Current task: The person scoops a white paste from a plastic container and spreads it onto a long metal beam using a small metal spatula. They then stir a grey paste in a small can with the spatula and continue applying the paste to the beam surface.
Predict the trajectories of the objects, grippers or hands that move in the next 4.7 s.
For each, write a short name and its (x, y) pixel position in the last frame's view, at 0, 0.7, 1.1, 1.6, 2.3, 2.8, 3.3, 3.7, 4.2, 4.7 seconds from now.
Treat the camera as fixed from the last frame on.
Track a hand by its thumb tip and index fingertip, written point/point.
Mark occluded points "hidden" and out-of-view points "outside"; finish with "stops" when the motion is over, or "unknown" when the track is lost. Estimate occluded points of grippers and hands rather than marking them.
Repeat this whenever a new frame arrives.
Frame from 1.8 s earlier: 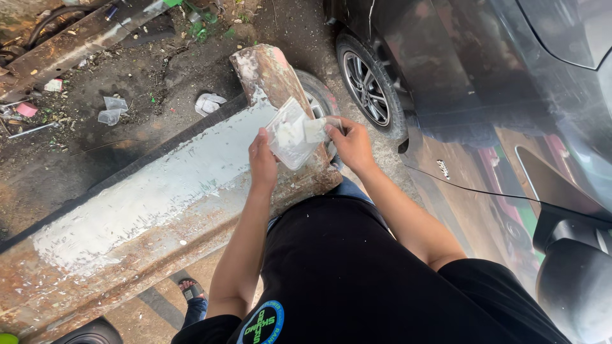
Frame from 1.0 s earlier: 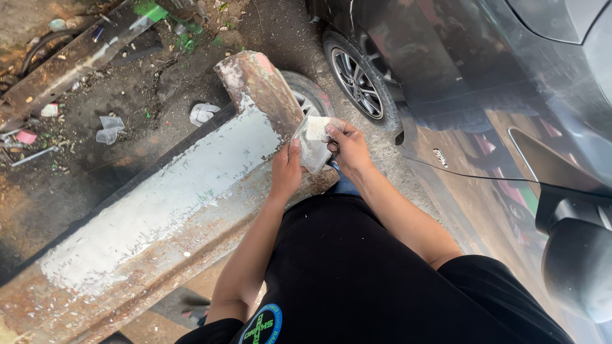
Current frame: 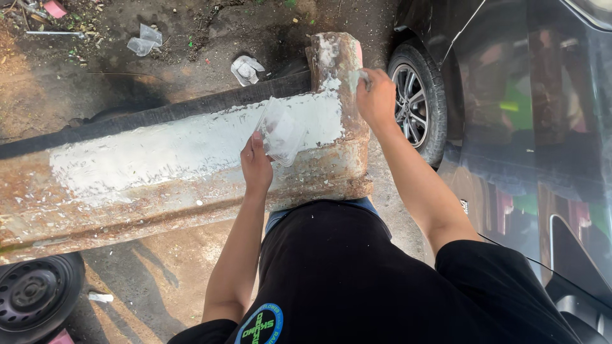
clear square plastic case: (281, 131) (287, 130) (287, 134) (294, 135) (336, 127) (346, 141) (342, 134) (333, 147) (285, 149) (264, 149)
small flat putty spreader: (361, 78) (349, 103) (327, 103) (345, 113) (351, 146) (348, 144) (357, 134) (384, 96) (338, 104) (336, 89)
left hand: (255, 134)/(267, 129) (261, 131)/(275, 127) (259, 136)/(272, 130) (263, 138)/(278, 130) (313, 143)/(328, 135) (343, 160)/(334, 132) (344, 158)/(334, 136) (331, 169)/(325, 150) (266, 169)/(277, 159) (238, 165)/(256, 160)
right hand: (359, 76)/(360, 66) (357, 108)/(345, 96) (334, 113)/(321, 107) (347, 122)/(333, 112) (356, 148)/(355, 136) (353, 148)/(351, 138) (363, 139)/(363, 129) (389, 102)/(391, 91) (341, 116)/(328, 104) (343, 98)/(331, 84)

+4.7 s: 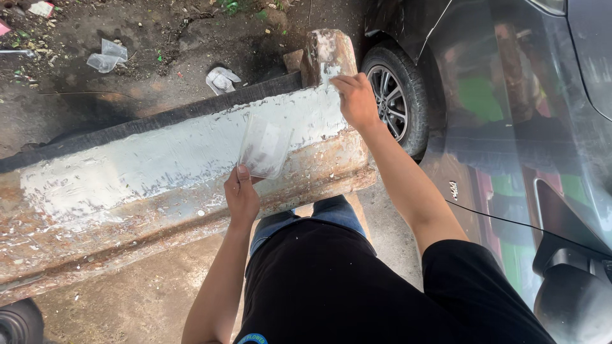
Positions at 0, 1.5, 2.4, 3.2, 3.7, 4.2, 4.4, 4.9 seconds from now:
clear square plastic case: (265, 146) (267, 163) (257, 183) (194, 192) (195, 209) (213, 197) (217, 192) (215, 178)
small flat putty spreader: (334, 80) (348, 131) (354, 127) (243, 181) (220, 174) (234, 178) (245, 174) (225, 178)
left hand: (240, 164)/(255, 160) (243, 186)/(253, 167) (231, 210)/(246, 189) (159, 219)/(183, 195) (157, 230)/(186, 211) (192, 226)/(216, 203) (202, 227)/(225, 203) (219, 215)/(231, 194)
right hand: (341, 89)/(329, 76) (357, 141)/(338, 132) (357, 140)/(344, 126) (252, 181)/(249, 175) (228, 175)/(225, 165) (243, 173)/(234, 166) (252, 169)/(245, 162) (235, 175)/(230, 170)

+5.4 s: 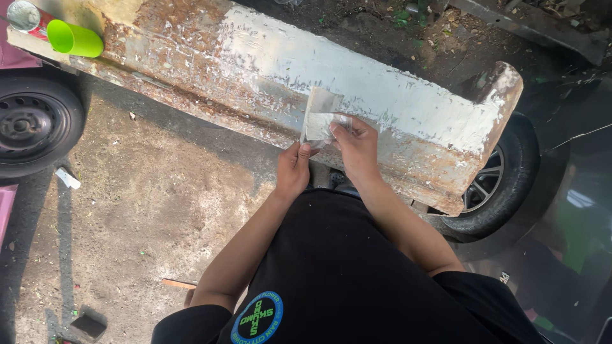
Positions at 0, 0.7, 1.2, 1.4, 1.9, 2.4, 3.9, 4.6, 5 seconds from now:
clear square plastic case: (320, 115) (289, 119) (275, 114) (273, 115) (275, 122) (260, 117) (236, 82) (217, 70) (203, 62)
small flat putty spreader: (325, 126) (328, 78) (313, 115) (302, 114) (314, 105) (265, 25) (256, 6) outside (251, 76)
left hand: (308, 142)/(316, 142) (275, 138)/(283, 135) (248, 128)/(267, 123) (246, 131)/(268, 127) (244, 131)/(265, 130) (229, 125)/(249, 125) (199, 86)/(220, 99) (178, 76)/(199, 88) (163, 73)/(187, 76)
right hand: (333, 126)/(331, 118) (337, 81)/(335, 75) (319, 112)/(316, 109) (306, 109)/(304, 107) (317, 99)/(315, 97) (267, 27)/(254, 16) (259, 15)/(256, 11) outside (254, 74)/(247, 72)

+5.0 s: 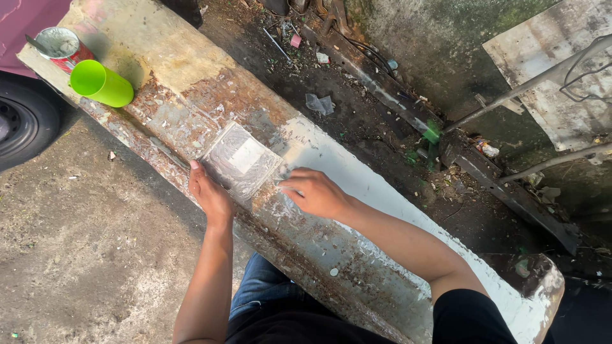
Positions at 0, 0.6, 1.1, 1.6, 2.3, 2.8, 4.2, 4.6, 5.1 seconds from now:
clear square plastic case: (240, 161) (240, 168) (207, 201) (193, 212) (191, 183) (222, 113) (197, 128) (169, 125) (152, 129)
small flat putty spreader: (286, 190) (293, 185) (335, 149) (287, 217) (298, 163) (316, 134) (259, 184) (248, 173) (187, 128)
left hand: (189, 160)/(214, 168) (191, 167)/(212, 184) (152, 198)/(178, 219) (141, 212)/(174, 225) (138, 185)/(172, 193) (178, 109)/(210, 123) (162, 128)/(186, 135) (136, 121)/(162, 127) (134, 123)/(149, 131)
right hand: (290, 189)/(282, 184) (302, 188)/(287, 184) (341, 143)/(338, 134) (277, 219)/(271, 215) (290, 171)/(283, 160) (312, 131)/(307, 120) (261, 178)/(269, 177) (239, 173)/(247, 173) (180, 120)/(189, 119)

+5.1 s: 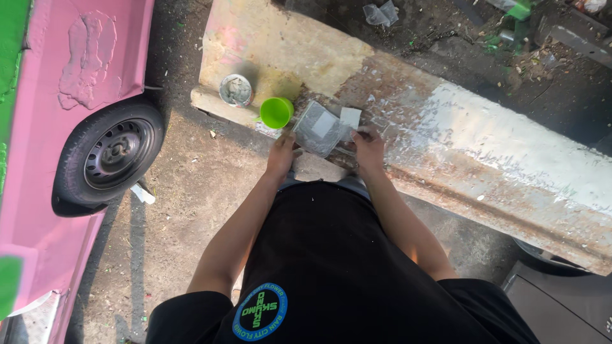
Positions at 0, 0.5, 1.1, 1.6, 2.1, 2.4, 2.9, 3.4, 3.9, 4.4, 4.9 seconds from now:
clear square plastic case: (318, 128) (302, 120) stops
lime green plastic cup: (276, 112) (276, 112) (276, 112) (273, 112) (280, 106) (272, 95) (256, 85) (233, 77) (197, 70) (192, 69) (91, 28)
small red can of grey paste: (236, 90) (236, 90) (236, 90) (238, 95) (246, 102) (255, 101) (255, 102) (235, 100) (190, 87) (195, 91) (214, 94)
green-handled metal spatula: (240, 102) (240, 102) (240, 102) (240, 102) (249, 120) (257, 120) (258, 123) (239, 118) (197, 103) (199, 108) (224, 115)
left hand: (295, 125)/(296, 123) (279, 135)/(285, 133) (225, 117)/(216, 94) (249, 120)/(238, 69) (256, 125)/(256, 86) (264, 127)/(265, 85) (266, 128)/(265, 86) (249, 125)/(243, 83) (208, 111)/(195, 70) (215, 113)/(201, 71) (234, 124)/(220, 76)
right hand: (348, 117)/(351, 113) (355, 121)/(365, 113) (303, 137)/(304, 115) (265, 125)/(292, 96) (282, 130)/(306, 93) (297, 128)/(296, 86) (298, 120)/(283, 83) (274, 114)/(283, 72) (235, 101)/(254, 71) (244, 111)/(263, 71) (229, 131)/(238, 111)

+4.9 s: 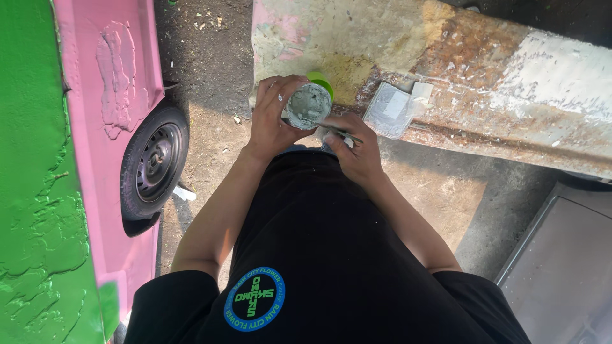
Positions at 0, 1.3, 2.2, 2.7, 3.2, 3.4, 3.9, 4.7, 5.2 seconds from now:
small red can of grey paste: (307, 105) (334, 100) (308, 91) (314, 91) (304, 89) (298, 92) (298, 94) (301, 99) (298, 106)
green-handled metal spatula: (338, 132) (392, 109) (349, 100) (348, 92) (315, 103) (324, 85) (296, 120) (324, 106) (310, 111)
left hand: (317, 126)/(306, 82) (343, 122)/(332, 76) (321, 112)/(306, 66) (325, 109)/(311, 66) (316, 108)/(297, 65) (313, 109)/(292, 67) (309, 113)/(290, 70) (317, 116)/(296, 75) (311, 122)/(293, 81)
right hand: (321, 138)/(327, 116) (376, 98)/(366, 105) (344, 94)/(342, 91) (338, 90)/(336, 88) (311, 101)/(308, 97) (320, 85)/(320, 81) (307, 118)/(304, 114) (323, 97)/(319, 88) (313, 105)/(312, 99)

